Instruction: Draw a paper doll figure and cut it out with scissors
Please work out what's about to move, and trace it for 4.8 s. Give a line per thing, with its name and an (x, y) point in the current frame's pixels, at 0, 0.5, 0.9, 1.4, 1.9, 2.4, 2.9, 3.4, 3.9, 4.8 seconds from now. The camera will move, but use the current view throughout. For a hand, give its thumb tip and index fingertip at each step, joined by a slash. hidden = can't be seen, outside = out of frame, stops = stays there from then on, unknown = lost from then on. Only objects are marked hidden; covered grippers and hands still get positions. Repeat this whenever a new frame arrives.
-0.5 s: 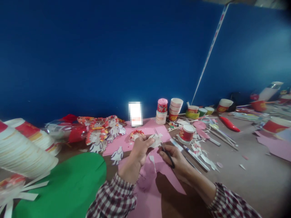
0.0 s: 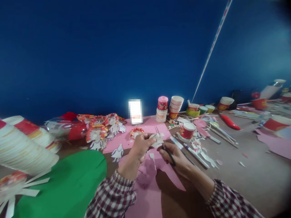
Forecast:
white paper doll piece: (157, 141) (157, 141) (157, 141) (157, 142) (158, 144) (156, 143) (156, 145) (159, 146) (162, 145) (161, 144)
right hand: (159, 151)/(160, 154) (160, 150)/(161, 153) (161, 149)/(161, 154) (159, 150)/(160, 153) (160, 150)/(159, 151) (159, 151)/(161, 153) (160, 153)/(159, 153) (161, 154)/(159, 151) (163, 155)/(160, 152) (165, 151)/(166, 153)

